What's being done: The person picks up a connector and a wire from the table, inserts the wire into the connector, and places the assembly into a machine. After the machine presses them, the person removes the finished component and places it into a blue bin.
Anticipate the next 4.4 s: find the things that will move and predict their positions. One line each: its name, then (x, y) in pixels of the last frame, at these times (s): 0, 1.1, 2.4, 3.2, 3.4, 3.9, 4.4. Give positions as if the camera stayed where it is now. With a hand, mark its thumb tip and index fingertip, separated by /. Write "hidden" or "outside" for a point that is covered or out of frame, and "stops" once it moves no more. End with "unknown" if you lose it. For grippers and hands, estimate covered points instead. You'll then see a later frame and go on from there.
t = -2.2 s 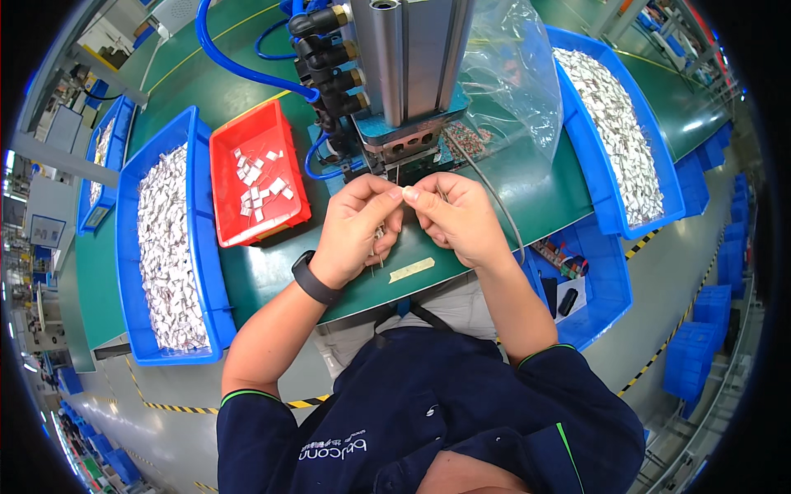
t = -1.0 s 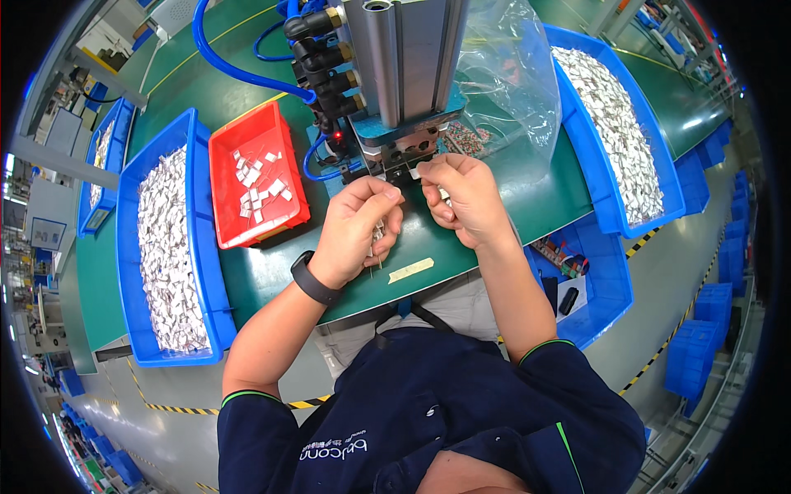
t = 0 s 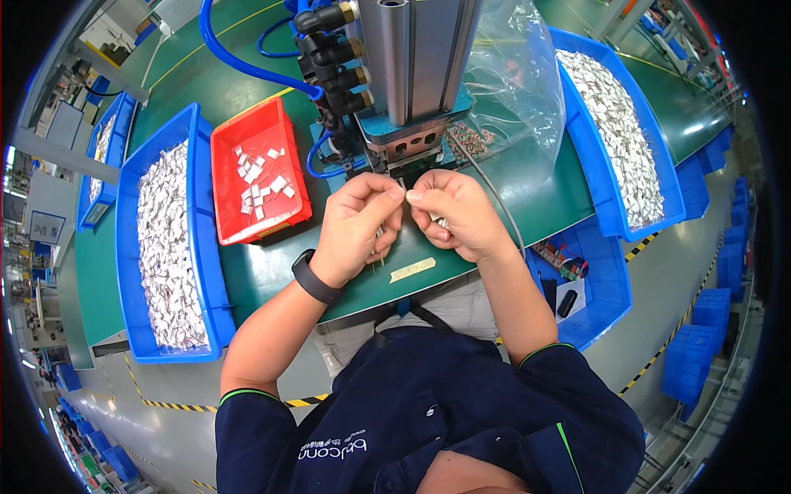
handful of white wired connectors: (441, 222) (423, 210) (439, 211) (433, 205) (436, 216) stops
small white connector with wire: hidden (387, 214) (414, 184) (409, 177) (409, 184) (408, 181) hidden
right hand: (418, 190)/(421, 199) (392, 221)/(402, 219) (423, 178)/(425, 190) (419, 171)/(420, 183) (418, 181)/(421, 189) (416, 183)/(413, 189) (423, 183)/(425, 194)

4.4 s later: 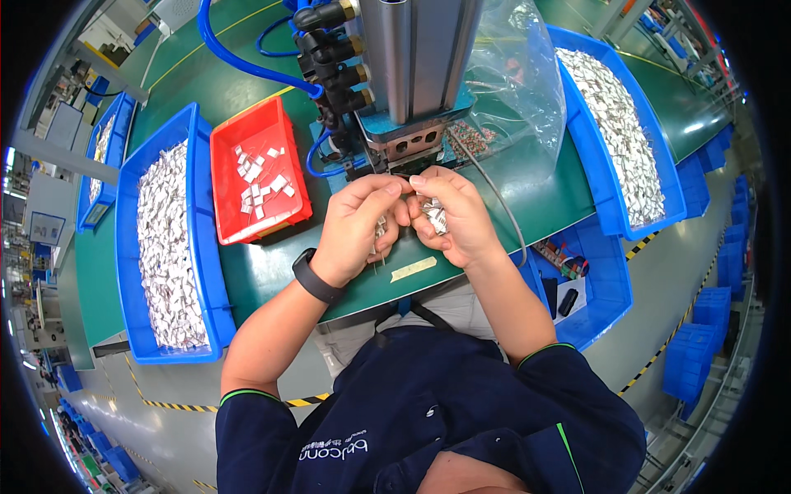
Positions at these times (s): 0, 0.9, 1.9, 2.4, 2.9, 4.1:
bunch of white connectors with wires: (379, 228) (383, 227) (381, 238) (376, 245) (378, 225) (380, 233)
handful of white wired connectors: (435, 216) (428, 214) (444, 214) (447, 226) (451, 205) (440, 220)
small white connector with wire: hidden hidden (426, 184) (422, 197) (425, 175) (415, 196)
right hand: (424, 182)/(425, 193) (394, 212)/(390, 204) (433, 182)/(434, 191) (433, 195)/(432, 203) (435, 171)/(441, 186) (423, 189)/(426, 195)

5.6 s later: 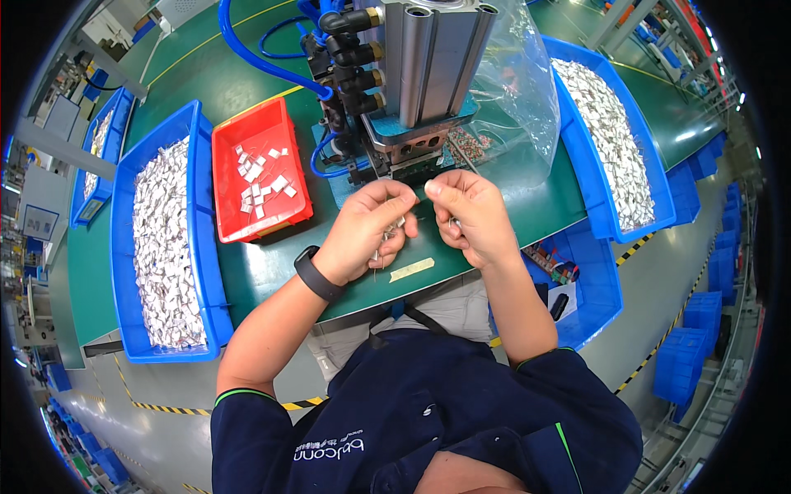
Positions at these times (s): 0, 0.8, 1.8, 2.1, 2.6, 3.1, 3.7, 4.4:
bunch of white connectors with wires: (388, 233) (382, 230) (376, 257) (375, 251) (374, 253) (374, 249) stops
handful of white wired connectors: (455, 222) (436, 211) (458, 195) (452, 206) (453, 213) (452, 217) (450, 203) (449, 214)
small white connector with wire: hidden hidden (419, 207) (416, 193) (422, 180) (418, 196) (422, 177) (420, 184)
left hand: (408, 196)/(413, 200) (395, 185)/(414, 188) (412, 199)/(417, 206) (403, 192)/(411, 195) (400, 190)/(412, 192) (395, 185)/(408, 182) (397, 187)/(408, 190) (398, 187)/(411, 188)
right hand: (431, 188)/(432, 191) (406, 204)/(403, 208) (424, 190)/(423, 196) (421, 197)/(422, 202) (433, 174)/(434, 182) (429, 187)/(430, 196) (429, 171)/(435, 182) (429, 181)/(432, 189)

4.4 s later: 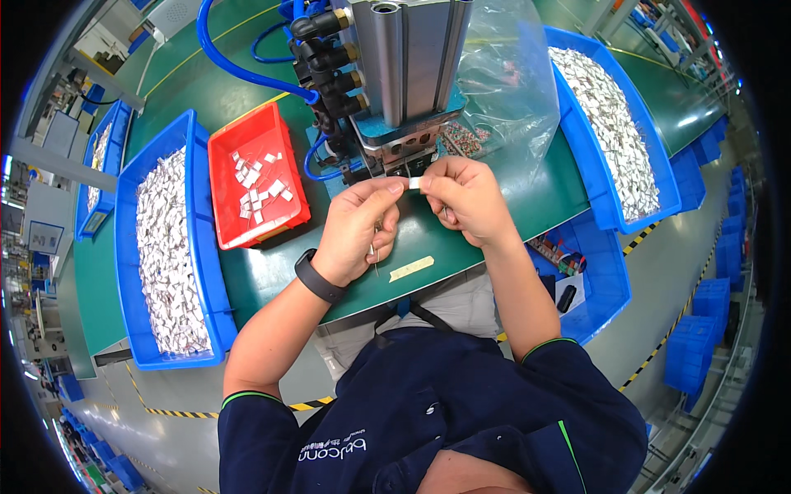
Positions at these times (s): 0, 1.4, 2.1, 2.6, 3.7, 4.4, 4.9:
handful of white wired connectors: (446, 211) (421, 218) (442, 202) (452, 210) (442, 225) (437, 228) (427, 230)
small white connector with wire: hidden hidden (408, 205) (419, 180) (410, 198) hidden hidden
left hand: (393, 187)/(407, 186) (375, 171)/(417, 190) (398, 195)/(402, 195) (388, 184)/(401, 195) (393, 190)/(403, 190) (375, 176)/(401, 189) (383, 181)/(402, 192)
right hand: (424, 179)/(428, 186) (397, 224)/(395, 216) (412, 206)/(416, 215) (425, 175)/(429, 192) (415, 190)/(418, 204) (404, 233)/(408, 237) (395, 232)/(395, 230)

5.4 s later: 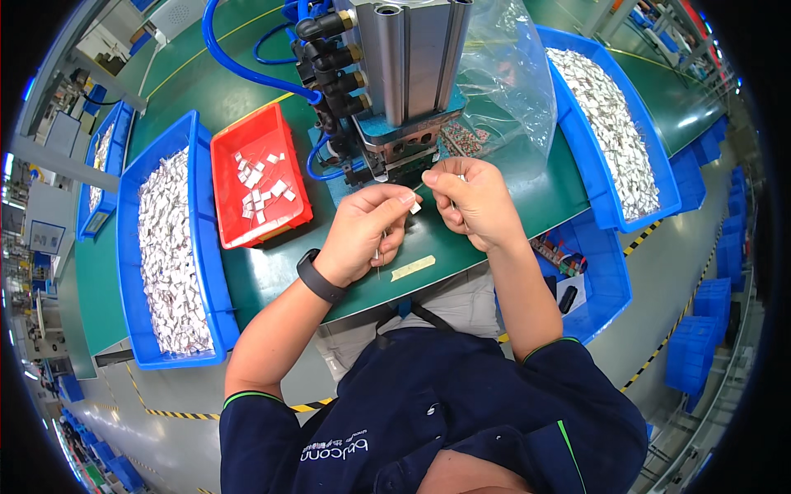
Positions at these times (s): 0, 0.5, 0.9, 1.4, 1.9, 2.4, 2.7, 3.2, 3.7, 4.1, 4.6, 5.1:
handful of white wired connectors: (457, 198) (445, 199) (451, 195) (450, 195) (448, 193) (440, 218) (436, 220) (428, 228) (451, 199) (448, 198) (443, 202) (444, 203)
small white connector with wire: (415, 207) (410, 194) (412, 199) (421, 173) (419, 173) (411, 198) hidden hidden hidden hidden hidden hidden
small white connector with wire: hidden hidden hidden hidden hidden hidden hidden hidden (412, 203) (410, 192) (409, 178) (409, 178)
left hand: (404, 196)/(413, 201) (395, 191)/(399, 193) (388, 186)/(394, 187) (386, 183)/(396, 185) (388, 184)/(398, 187) (394, 187)/(403, 189) (388, 185)/(401, 189) (389, 184)/(404, 189) (396, 187)/(411, 200) (396, 192)/(398, 195) (388, 187)/(395, 195) unknown
right hand: (427, 176)/(431, 183) (416, 193)/(417, 200) (421, 190)/(427, 197) (430, 166)/(439, 181) (430, 166)/(438, 180) (418, 192)/(423, 198) (415, 192)/(417, 196) (398, 231)/(395, 225) (421, 180)/(420, 188) (418, 191)/(417, 197) (419, 171)/(422, 180) (420, 172)/(423, 179)

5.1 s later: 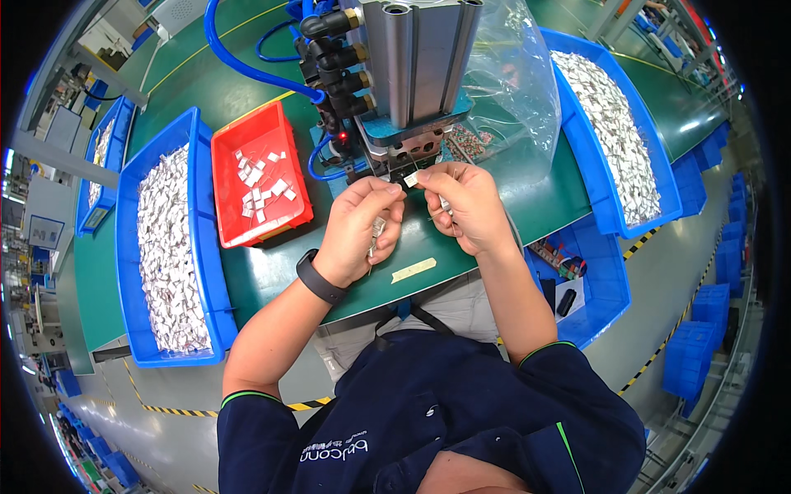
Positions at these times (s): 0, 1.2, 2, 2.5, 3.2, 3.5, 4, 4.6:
handful of white wired connectors: (446, 205) (433, 227) (419, 231) (456, 202) (458, 211) (456, 204) stops
small white connector with wire: hidden hidden hidden (410, 199) (422, 184) (421, 174) (420, 175) (409, 199)
right hand: (423, 174)/(425, 181) (400, 227)/(394, 231) (396, 228)/(396, 225) (421, 192)/(421, 200) (429, 180)/(437, 193) (430, 173)/(439, 184) (431, 169)/(435, 184) (418, 193)/(421, 202)

